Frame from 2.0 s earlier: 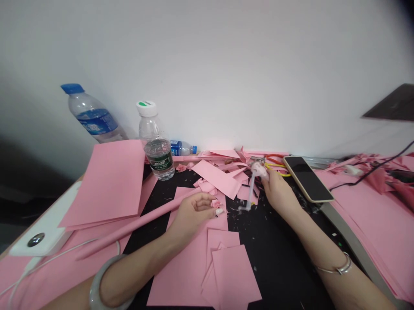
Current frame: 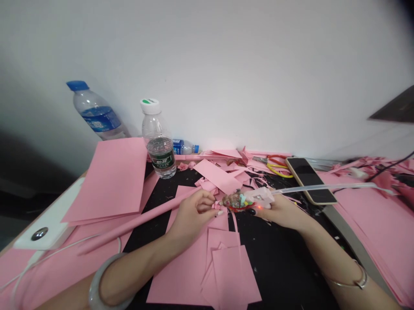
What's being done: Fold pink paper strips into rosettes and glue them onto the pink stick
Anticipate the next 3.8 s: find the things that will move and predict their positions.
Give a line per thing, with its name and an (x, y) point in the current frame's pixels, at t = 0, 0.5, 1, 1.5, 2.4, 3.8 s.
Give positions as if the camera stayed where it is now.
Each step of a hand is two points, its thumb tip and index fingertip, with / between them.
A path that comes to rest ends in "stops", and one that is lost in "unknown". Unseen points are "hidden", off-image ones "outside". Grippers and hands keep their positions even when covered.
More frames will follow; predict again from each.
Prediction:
pale pink hot glue gun: (251, 199) (250, 200) (266, 167) (263, 172) stops
small pink paper rosette: (217, 206) (216, 205) (213, 196) (220, 207) (224, 217) (226, 219)
left hand: (222, 210)/(215, 205) (221, 208)/(214, 202) (216, 201)/(209, 197) (221, 210)/(216, 204) (227, 221)/(223, 216) (226, 223)/(226, 220)
right hand: (250, 209)/(246, 207) (250, 208)/(252, 210) (268, 177)/(271, 167) (264, 180)/(264, 167) (234, 216)/(226, 216) (234, 221)/(230, 220)

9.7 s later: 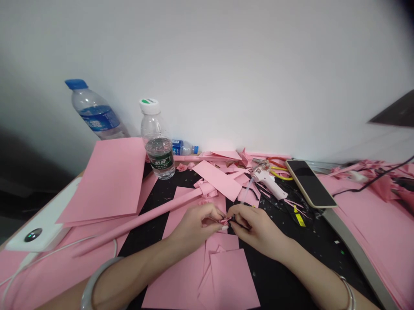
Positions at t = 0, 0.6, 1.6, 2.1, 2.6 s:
small pink paper rosette: (225, 221) (225, 222) (224, 208) stops
left hand: (224, 224)/(223, 225) (223, 226)/(223, 226) (225, 207)/(223, 208) (226, 208)/(226, 210) (227, 213)/(228, 215)
right hand: (235, 222)/(227, 220) (235, 223)/(227, 221) (237, 214)/(232, 210) stops

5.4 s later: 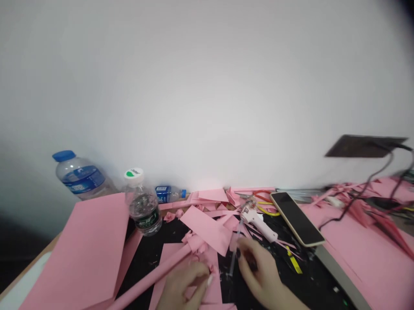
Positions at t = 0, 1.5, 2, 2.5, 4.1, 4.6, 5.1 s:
small pink paper rosette: (211, 270) (211, 272) (211, 270) hidden (210, 261) stops
right hand: (243, 254)/(237, 241) (298, 246)/(309, 227) (296, 226)/(308, 207) (290, 231)/(303, 209) (302, 231)/(314, 217) (307, 237)/(308, 220) (309, 241)/(303, 231)

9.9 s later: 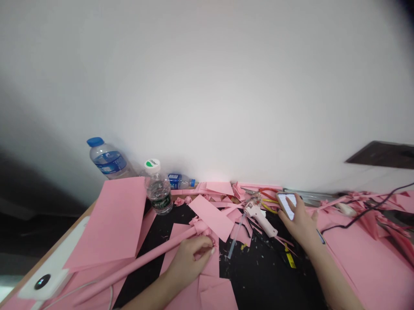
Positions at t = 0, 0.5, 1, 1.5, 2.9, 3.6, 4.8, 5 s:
small pink paper rosette: (213, 244) (213, 244) (213, 244) (213, 243) (213, 242) (221, 239) (215, 240) (215, 240)
left hand: (212, 248)/(215, 255) (213, 248)/(216, 254) (212, 248)/(216, 254) (212, 248)/(215, 255) (210, 247)/(215, 249) (215, 244)/(222, 247) (212, 244)/(217, 246) (212, 244)/(216, 245)
right hand: (280, 208)/(294, 193) (300, 223)/(320, 208) (301, 224)/(322, 211) (277, 222)/(277, 208) (223, 250)/(215, 242) (225, 246)/(221, 237) (229, 242)/(225, 239) (229, 242)/(225, 239)

